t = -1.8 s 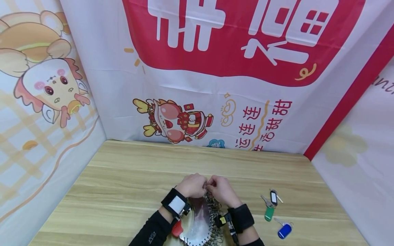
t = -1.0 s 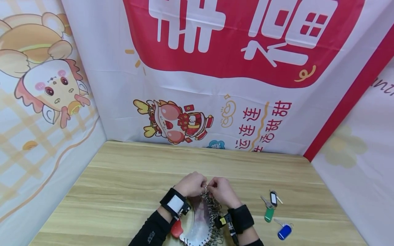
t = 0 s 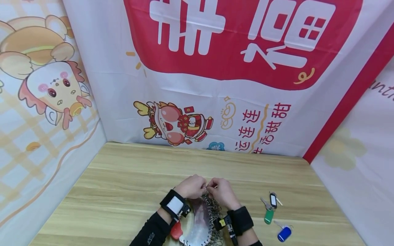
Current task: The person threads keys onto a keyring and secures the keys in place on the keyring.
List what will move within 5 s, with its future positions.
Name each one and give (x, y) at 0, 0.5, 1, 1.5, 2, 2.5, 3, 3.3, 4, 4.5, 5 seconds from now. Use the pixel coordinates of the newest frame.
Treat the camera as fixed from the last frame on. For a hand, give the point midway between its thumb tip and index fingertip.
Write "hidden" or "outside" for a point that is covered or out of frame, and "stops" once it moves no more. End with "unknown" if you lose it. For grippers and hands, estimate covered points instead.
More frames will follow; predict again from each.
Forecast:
left hand: (200, 190) (200, 190) (202, 189) (201, 191) (202, 189) (203, 190) (202, 189) (200, 190) (194, 199) (213, 207) (217, 211)
right hand: (205, 188) (205, 187) (206, 187) (206, 186) (207, 186) (206, 188) (211, 187) (211, 186) (248, 180) (267, 192) (267, 193)

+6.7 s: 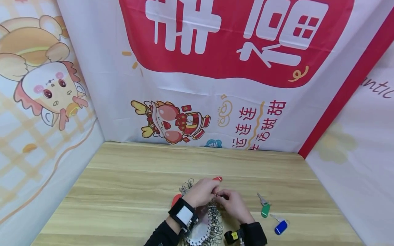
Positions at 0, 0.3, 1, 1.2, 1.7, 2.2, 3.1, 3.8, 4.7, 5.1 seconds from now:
key with black tag: (224, 197) (224, 200) (226, 200) (225, 200) (221, 206) (222, 206) (222, 205) (218, 206) stops

